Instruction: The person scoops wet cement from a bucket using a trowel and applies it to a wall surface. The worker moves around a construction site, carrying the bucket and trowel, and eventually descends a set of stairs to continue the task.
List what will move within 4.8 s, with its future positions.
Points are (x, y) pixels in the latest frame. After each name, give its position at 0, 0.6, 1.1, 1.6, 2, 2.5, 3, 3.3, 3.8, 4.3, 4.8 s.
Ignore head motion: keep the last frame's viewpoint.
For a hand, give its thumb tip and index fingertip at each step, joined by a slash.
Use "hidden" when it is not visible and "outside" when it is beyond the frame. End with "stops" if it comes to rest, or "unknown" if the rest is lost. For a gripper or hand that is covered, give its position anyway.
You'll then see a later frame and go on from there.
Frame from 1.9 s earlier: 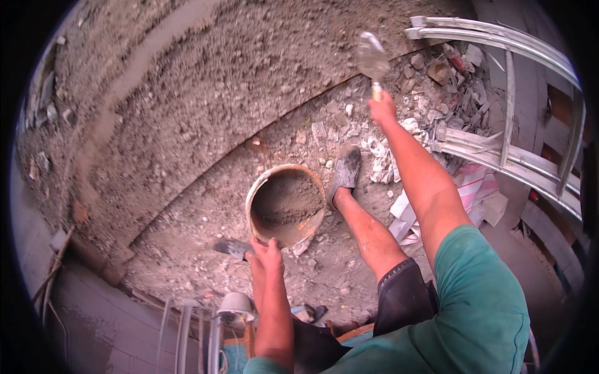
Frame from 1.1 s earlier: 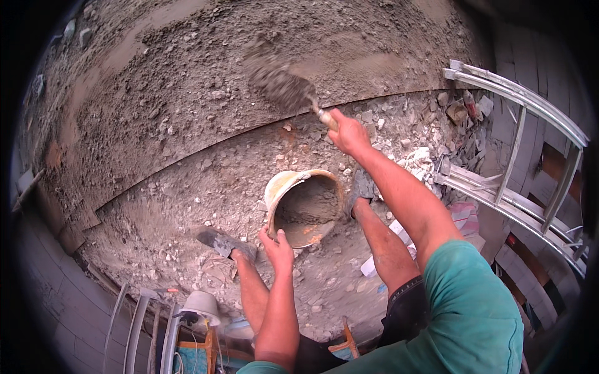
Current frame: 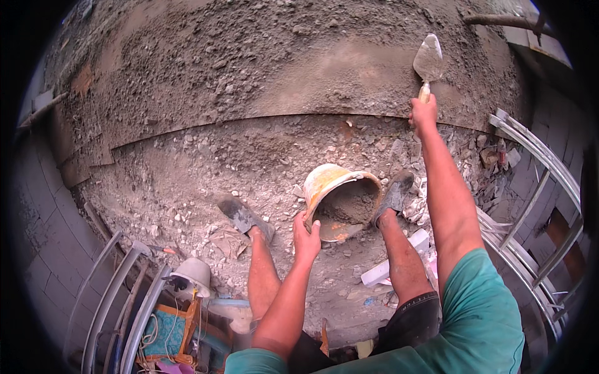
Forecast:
metal trowel with wooden handle: (428, 65) (243, 95) (230, 90) (193, 84) (175, 114) (149, 101) (123, 93) (144, 154) (195, 143) (216, 107) (306, 68)
orange and white cement bucket: (343, 201) (337, 198) (348, 199) (345, 196) (341, 194) (335, 194) (319, 196) (315, 200) (328, 193) (332, 193) (341, 198)
left hand: (316, 222)/(305, 211) (321, 226)/(308, 212) (319, 227)/(306, 211) (317, 227)/(305, 211) (315, 226)/(304, 211) (301, 223)/(291, 207) (289, 219)/(280, 201) (288, 219)/(279, 202) (311, 233)/(304, 214) (317, 228)/(303, 211) (328, 232)/(312, 214)
right hand: (407, 101)/(414, 97) (291, 126)/(289, 113) (287, 97)/(279, 84) (244, 81)/(241, 66) (212, 113)/(208, 105) (180, 105)/(176, 96) (148, 102)/(147, 94) (177, 151)/(170, 143) (236, 136)/(227, 127) (254, 139)/(252, 121) (319, 124)/(327, 108)

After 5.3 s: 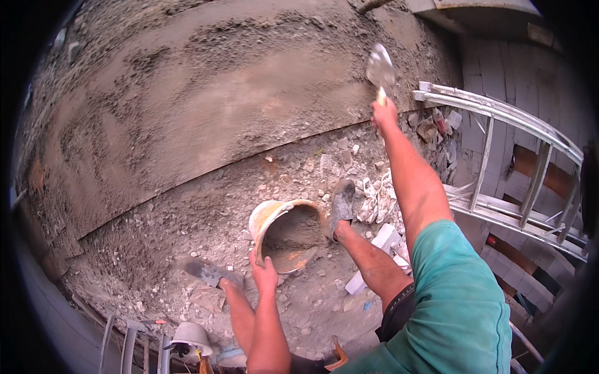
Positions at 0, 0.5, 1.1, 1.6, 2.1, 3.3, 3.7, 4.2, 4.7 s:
metal trowel with wooden handle: (380, 73) (271, 94) (329, 16) (126, 139) (126, 248) (108, 228) (81, 259) (70, 239) (55, 207)
left hand: (268, 259)/(256, 249) (263, 260)/(254, 249) (268, 257)/(257, 246) (278, 255)/(256, 246) (233, 265)/(227, 256) (139, 254)/(143, 261) (95, 264)/(102, 267) (86, 251)/(92, 255) (69, 222)/(74, 228)
right hand: (373, 103)/(378, 100) (332, 102)/(320, 88) (327, 47)/(334, 44) (166, 155)/(162, 137) (156, 255)/(157, 247) (281, 307)/(275, 296) (256, 312)/(254, 303) (247, 302)/(245, 294) (246, 301)/(244, 293)

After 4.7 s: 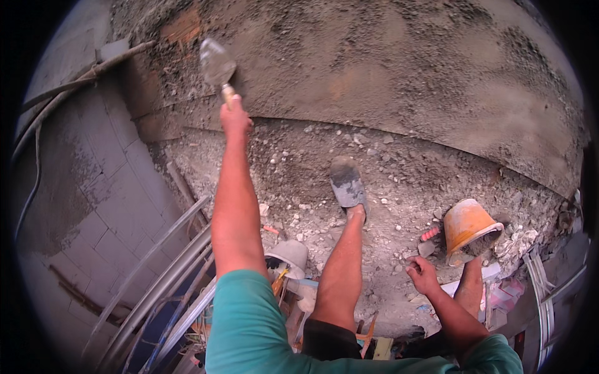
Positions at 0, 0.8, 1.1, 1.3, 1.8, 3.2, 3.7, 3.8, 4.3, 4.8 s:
metal trowel with wooden handle: (219, 68) (265, 75) (328, 45) (295, 24) (400, 13) (424, 109) (463, 128) (492, 139) (543, 206) (558, 179)
left hand: (238, 93)/(240, 103) (290, 113)/(287, 123) (342, 104)/(328, 108) (320, 70)/(313, 80) (397, 64)/(385, 68) (429, 160)/(421, 161) (450, 178)/(439, 180) (473, 195)/(462, 199) (494, 279)/(492, 270) (467, 296)/(467, 289)
right hand: (408, 271)/(410, 262) (402, 285)/(403, 277) (404, 280)/(404, 271) (411, 277)/(411, 267) (423, 271)/(422, 261) (442, 272)/(439, 261) (459, 261)/(460, 249) (477, 255)/(477, 244) (524, 240)/(522, 238) (544, 205)/(546, 204)

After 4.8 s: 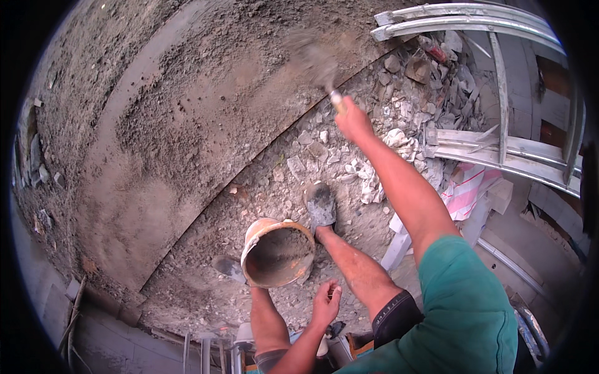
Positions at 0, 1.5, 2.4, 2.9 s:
metal trowel with wooden handle: (323, 75) outside (304, 26) (268, 85)
left hand: (339, 289)/(336, 282) (341, 285)/(339, 278) (334, 284)/(330, 278) (316, 275)/(298, 264)
right hand: (340, 116)/(347, 108) (316, 11)/(318, 6) (320, 68)/(325, 52) (300, 137)/(302, 122)

